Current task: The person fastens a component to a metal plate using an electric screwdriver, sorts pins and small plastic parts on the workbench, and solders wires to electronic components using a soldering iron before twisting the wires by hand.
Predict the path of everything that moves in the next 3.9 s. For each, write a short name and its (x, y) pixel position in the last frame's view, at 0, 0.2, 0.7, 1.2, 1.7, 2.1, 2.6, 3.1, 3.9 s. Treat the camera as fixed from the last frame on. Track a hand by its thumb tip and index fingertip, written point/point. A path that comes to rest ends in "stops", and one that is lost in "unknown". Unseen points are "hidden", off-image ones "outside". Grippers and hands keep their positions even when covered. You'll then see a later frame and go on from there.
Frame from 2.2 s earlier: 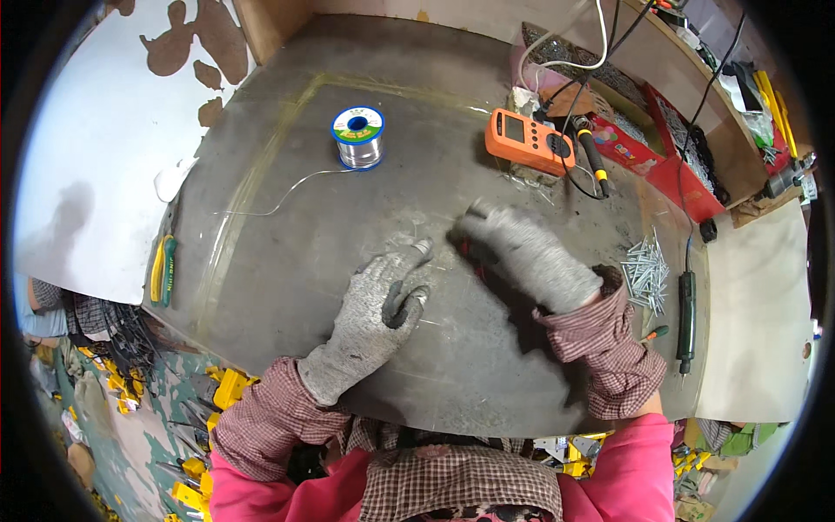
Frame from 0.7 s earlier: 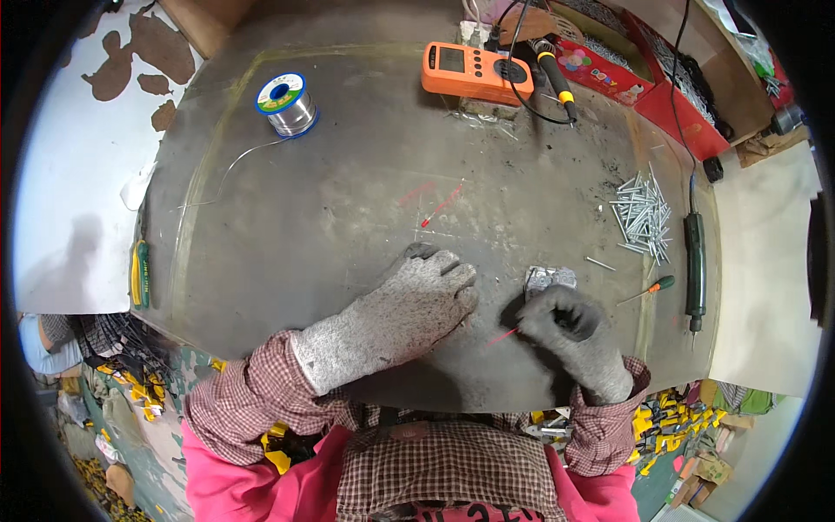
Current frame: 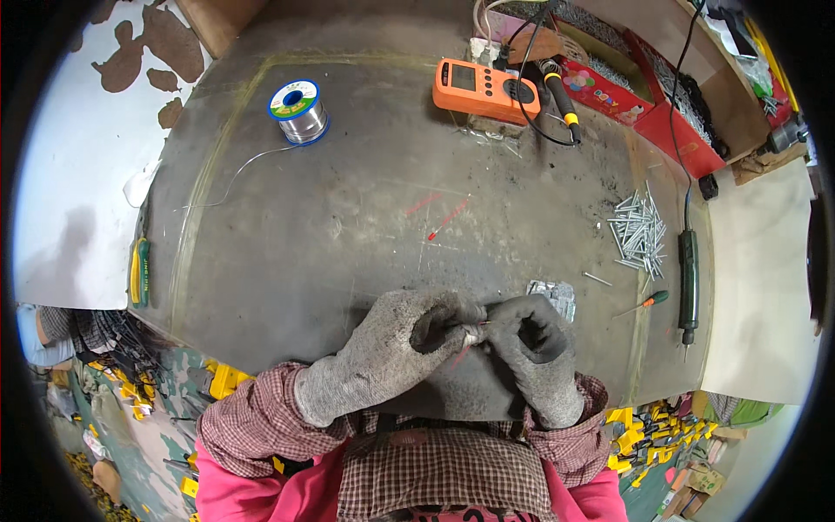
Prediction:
red LED with wire lead: (485, 325) (489, 326) (496, 326) (466, 325) (489, 310) (482, 315) (471, 323) (478, 331) (480, 334)
short red wire: (457, 326) (442, 325) (443, 333) (412, 285) stops
short red wire: (421, 204) (421, 204) (421, 204) (443, 254) (467, 312) (455, 318) (437, 325) (446, 337) (449, 340)
left hand: (466, 343)/(470, 320) (467, 335)/(473, 316) (466, 339)/(473, 325) (425, 210)/(416, 196) (448, 310)/(448, 285) (467, 345)/(468, 321) (442, 339)/(447, 315) (449, 350)/(457, 324) (451, 352)/(461, 328)
right hand: (492, 332)/(490, 317) (495, 332)/(492, 317) (498, 332)/(491, 317) (487, 324)/(483, 312) (495, 322)/(494, 308) (490, 336)/(492, 327) (475, 330)/(473, 321) (476, 338)/(479, 326) (477, 341)/(478, 331)

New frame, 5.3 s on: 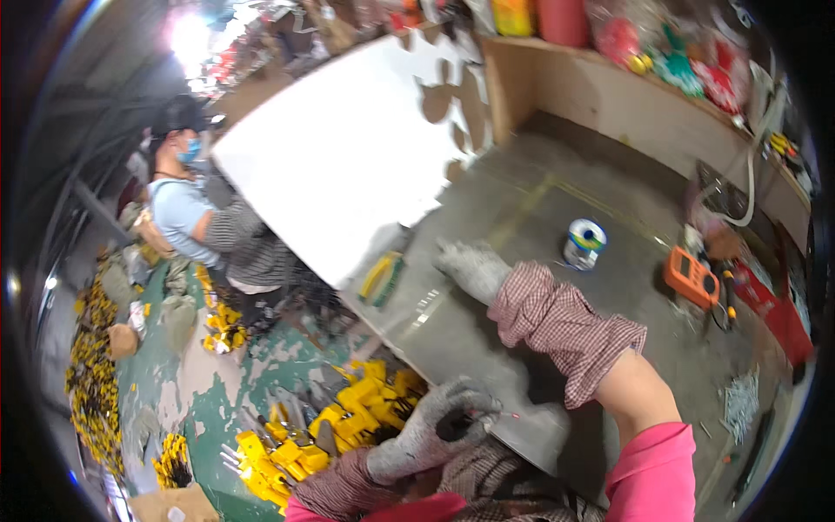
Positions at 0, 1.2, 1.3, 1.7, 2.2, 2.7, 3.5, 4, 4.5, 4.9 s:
black and yellow soldering iron: (725, 290) (747, 288) (765, 293) (706, 374) (699, 373) (681, 378) (677, 379) (699, 372) (742, 321) (728, 291)
red LED with wire lead: (511, 415) (614, 434) (611, 433) (615, 434) (612, 432) (614, 435) (614, 434) (613, 434) (538, 429) (491, 385)
left hand: (490, 425)/(496, 408) (586, 442)/(600, 427) (581, 443)/(595, 428) (584, 446)/(598, 431) (583, 444)/(598, 428) (584, 451)/(600, 432) (586, 449)/(601, 432) (585, 452)/(600, 433) (512, 432)/(520, 420) (466, 392)/(472, 379)
right hand: (455, 273)/(452, 271) (737, 286)/(742, 268) (759, 294)/(764, 282) (731, 353)/(720, 352) (727, 350)/(714, 353) (706, 354)/(689, 363) (698, 355)/(681, 369) (725, 353)/(712, 350) (739, 332)/(747, 315) (724, 294)/(731, 273)

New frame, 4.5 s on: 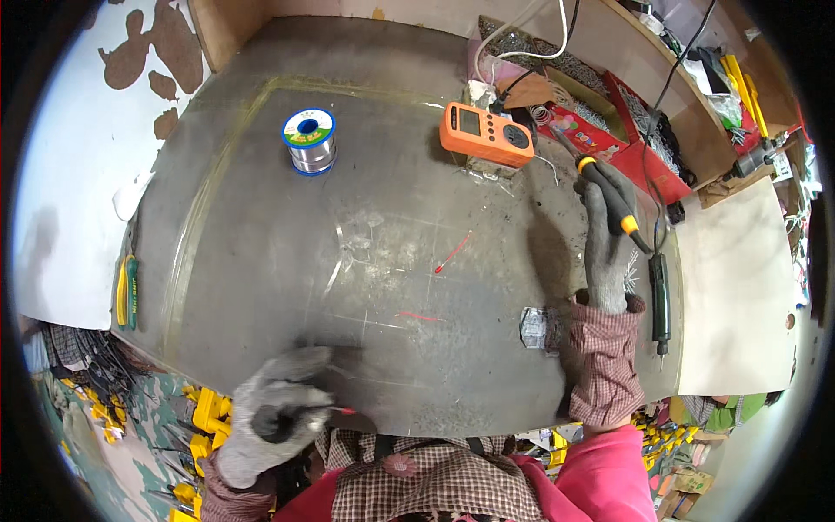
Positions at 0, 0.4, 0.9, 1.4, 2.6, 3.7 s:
black and yellow soldering iron: (594, 175) (556, 142) stops
red LED with wire lead: (343, 410) (257, 379) (476, 361) (449, 367) (412, 187) (412, 187)
short red wire: hidden hidden (434, 366) (422, 372) (392, 185) (392, 185)
left hand: (325, 415)/(321, 401) (241, 398)/(233, 382) (446, 375)/(454, 352) (433, 379)/(439, 356) (400, 331)/(395, 323) (414, 354)/(411, 338)
right hand: (590, 188)/(597, 165) (550, 147)/(554, 122) (485, 369)/(490, 343) (466, 376)/(461, 358) (453, 278)/(455, 261) (448, 290)/(443, 278)

